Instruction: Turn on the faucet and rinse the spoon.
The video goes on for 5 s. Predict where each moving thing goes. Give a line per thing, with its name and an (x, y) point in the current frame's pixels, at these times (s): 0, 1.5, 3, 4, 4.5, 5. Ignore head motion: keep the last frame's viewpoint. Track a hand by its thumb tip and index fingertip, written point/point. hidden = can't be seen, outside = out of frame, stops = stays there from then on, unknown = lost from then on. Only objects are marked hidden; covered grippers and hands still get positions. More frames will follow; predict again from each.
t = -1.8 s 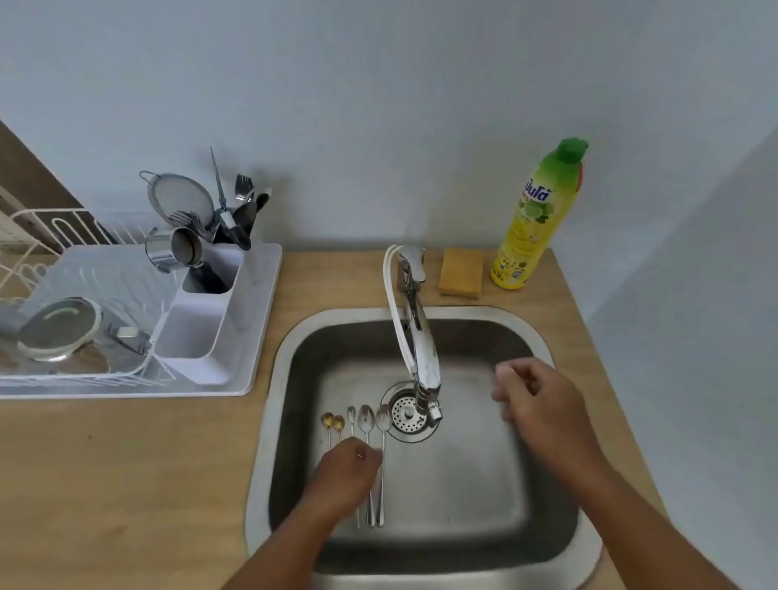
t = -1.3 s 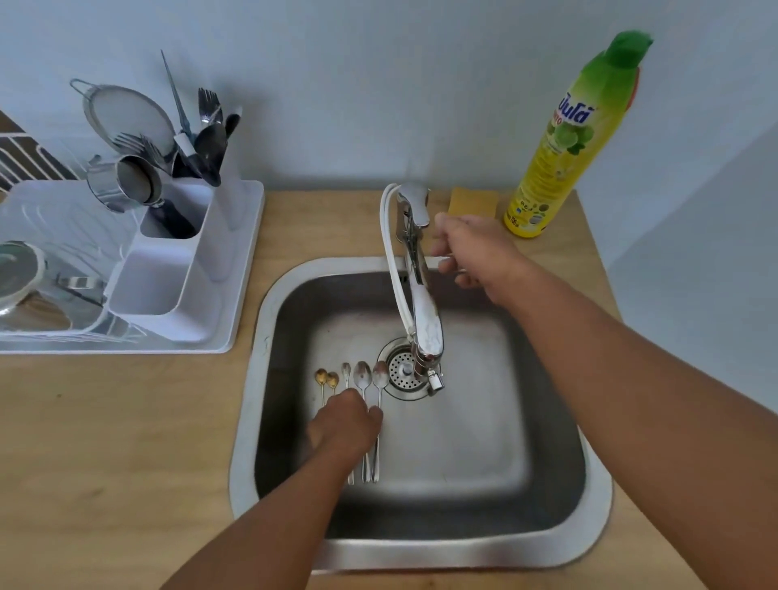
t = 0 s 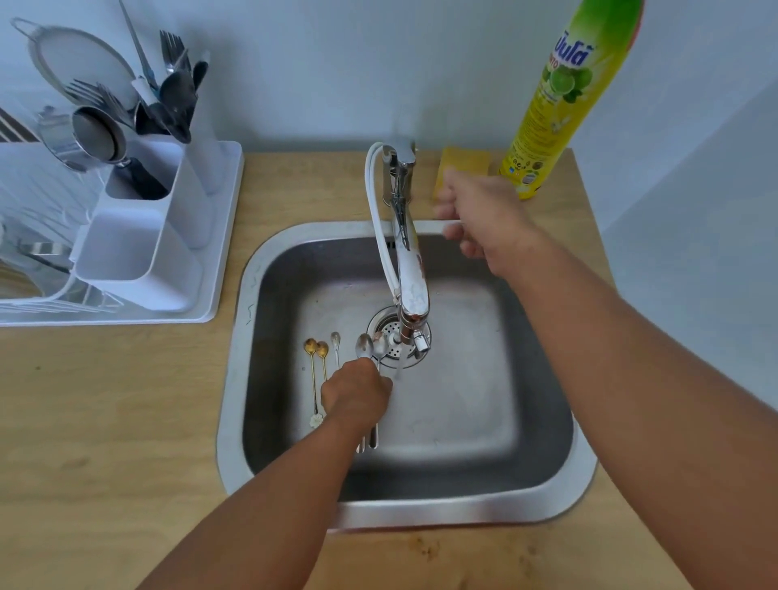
silver spoon: (377, 387) (426, 412) (434, 414) (437, 410) (446, 408) (445, 411)
left hand: (376, 374)/(369, 382) (405, 355)/(410, 351) (388, 346)/(395, 353) (401, 350)/(412, 359) (399, 346)/(401, 362) (397, 351)/(412, 366)
right hand: (448, 175)/(439, 198) (409, 368)/(409, 392) (410, 377)/(412, 387) (413, 372)/(410, 391) (412, 378)/(410, 394) (417, 374)/(417, 395)

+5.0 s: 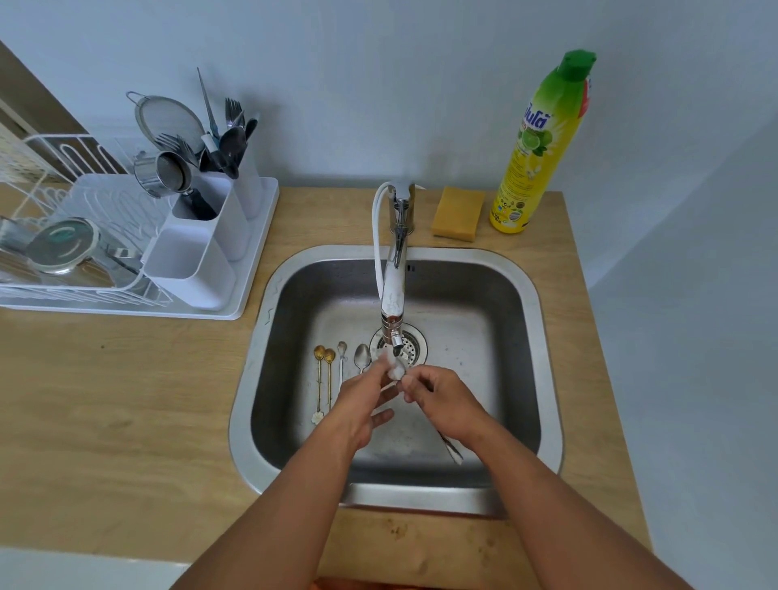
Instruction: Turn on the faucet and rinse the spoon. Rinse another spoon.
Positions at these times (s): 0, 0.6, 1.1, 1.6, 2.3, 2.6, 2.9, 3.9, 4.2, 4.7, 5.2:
silver spoon: (425, 411) (421, 396) (419, 408) (415, 412) (390, 391) (401, 361) (388, 373) (408, 360) (426, 391) stops
left hand: (389, 357)/(402, 371) (389, 362)/(398, 371) (374, 340)/(378, 349) (399, 347)/(393, 351) (392, 395)/(396, 401) (388, 384)/(394, 391) (390, 360)/(403, 372) (384, 387)/(390, 396) (357, 374)/(358, 374) (358, 382)/(354, 389) (367, 380)/(370, 389)
right hand: (404, 377)/(402, 395) (408, 381)/(406, 388) (401, 382)/(405, 397) (396, 380)/(397, 390) (394, 361)/(390, 362) (409, 341)/(409, 342) (396, 353)/(394, 354) (408, 349)/(409, 347) (424, 378)/(425, 380) (431, 375)/(428, 382) (423, 368)/(429, 377)

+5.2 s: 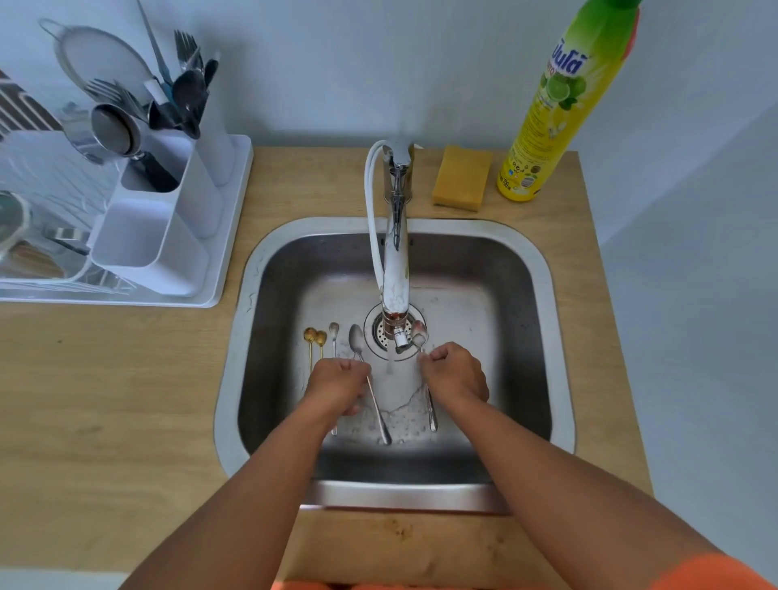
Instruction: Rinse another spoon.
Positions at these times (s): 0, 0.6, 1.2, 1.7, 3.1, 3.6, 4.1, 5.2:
silver spoon: (370, 386) (415, 402) (427, 394) (420, 397) (434, 400) (426, 403) (422, 413) (420, 410)
left hand: (364, 366)/(366, 376) (408, 362)/(411, 366) (408, 348)/(399, 341) (374, 335)/(396, 338) (402, 344)/(408, 349) (376, 330)/(393, 342) (401, 346)/(392, 348) (371, 347)/(401, 356)
right hand: (423, 351)/(429, 361) (409, 380)/(411, 392) (422, 385)/(422, 397) (412, 385)/(410, 397) (432, 383)/(424, 395) (421, 388)/(414, 403) (420, 397)/(410, 412) (412, 398)/(405, 409)

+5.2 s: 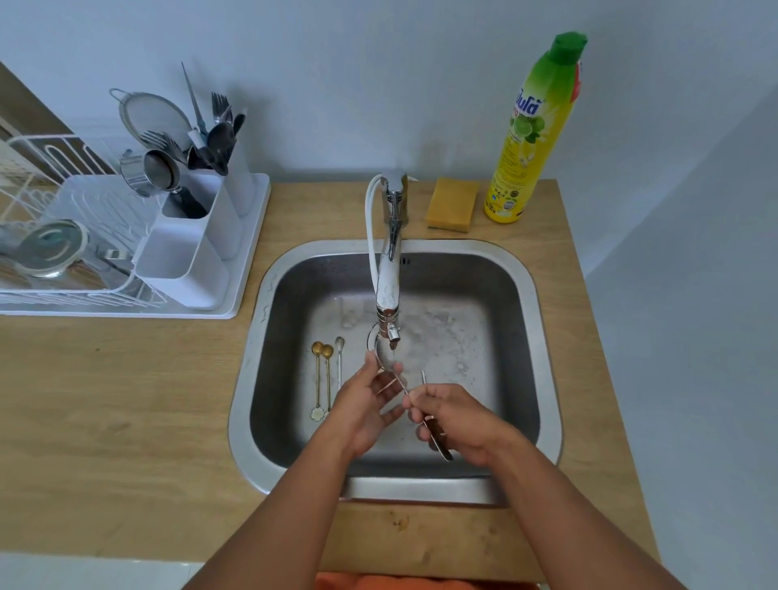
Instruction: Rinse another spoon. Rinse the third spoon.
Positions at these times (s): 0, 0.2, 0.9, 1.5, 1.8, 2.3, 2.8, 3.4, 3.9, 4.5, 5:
silver spoon: (413, 404) (413, 410) (393, 375) (394, 372) (391, 379) (402, 353) (394, 352) (395, 381) (434, 380) stops
left hand: (371, 353)/(399, 361) (382, 347)/(399, 360) (388, 384)/(404, 378) (387, 392)/(394, 395) (395, 366)/(408, 380) (403, 372)/(409, 377) (392, 367)/(400, 385) (398, 398)/(410, 417) (403, 405)/(402, 427) (345, 379)/(336, 390) (352, 378)/(344, 392)
right hand: (408, 398)/(402, 407) (405, 405)/(402, 415) (387, 356)/(376, 362) (400, 343)/(393, 355) (399, 353)/(391, 362) (410, 325)/(397, 324) (398, 326)/(391, 338) (396, 366)/(391, 382) (431, 376)/(430, 381) (444, 382)/(444, 392) (440, 373)/(448, 380)

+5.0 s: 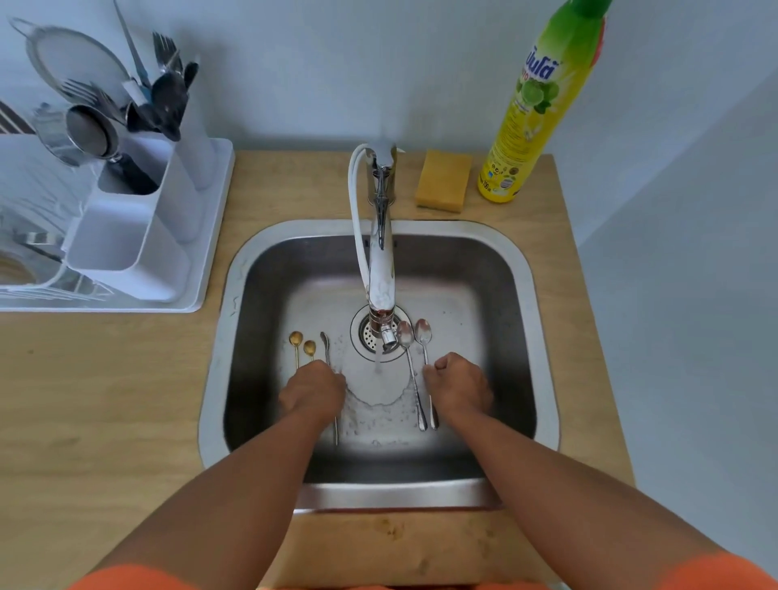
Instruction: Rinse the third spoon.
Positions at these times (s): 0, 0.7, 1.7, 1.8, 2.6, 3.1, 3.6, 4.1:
slim silver spoon with small bowl: (332, 387) (375, 379) (414, 415) (416, 414) (412, 421) (426, 433) (428, 415) (430, 422)
left hand: (335, 372)/(328, 387) (361, 381)/(355, 378) (366, 347)/(380, 359) (370, 351)/(380, 360) (357, 351)/(377, 371) (388, 364)/(391, 368) (383, 346)/(398, 350) (368, 334)/(397, 358)
right hand: (430, 364)/(437, 371) (361, 367)/(361, 371) (385, 370)/(385, 388) (389, 370)/(388, 388) (389, 376)/(387, 395) (393, 381)/(392, 402) (394, 376)/(387, 383) (393, 376)/(388, 392)

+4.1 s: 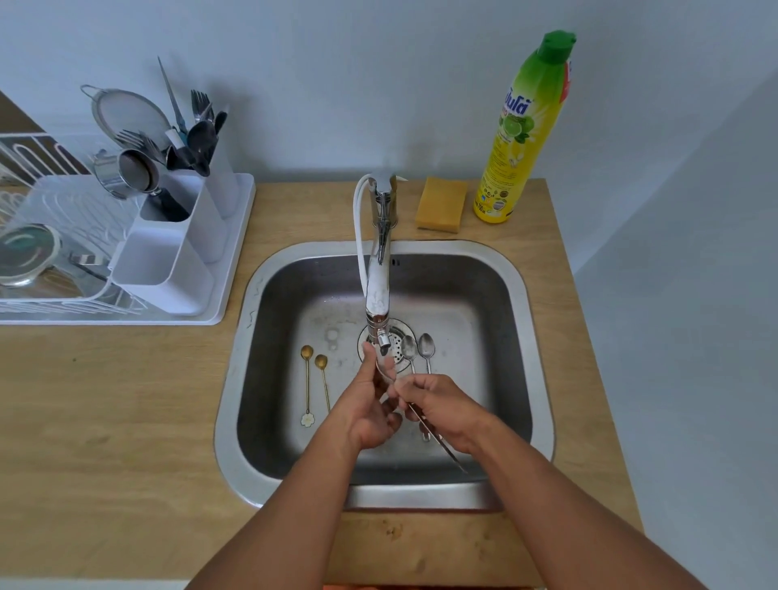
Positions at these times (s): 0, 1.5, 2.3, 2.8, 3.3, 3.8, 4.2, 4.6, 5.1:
slim silver spoon with small bowl: (423, 421) (416, 420) (415, 420) (404, 405) (379, 382) (381, 363) (396, 362) (394, 353) (384, 369)
left hand: (371, 344)/(398, 367) (391, 374)/(388, 385) (369, 347)/(380, 369) (367, 366)/(389, 378) (375, 397)/(382, 405) (385, 354)/(385, 372) (365, 387)/(378, 397) (377, 380)/(389, 387) (384, 364)/(389, 380)
right hand: (393, 383)/(388, 397) (389, 381)/(388, 398) (390, 375)/(384, 394) (386, 358)/(378, 366) (387, 349)/(385, 352) (395, 346)/(391, 352) (416, 337)/(408, 342) (411, 329)/(403, 331) (391, 363)/(382, 360)

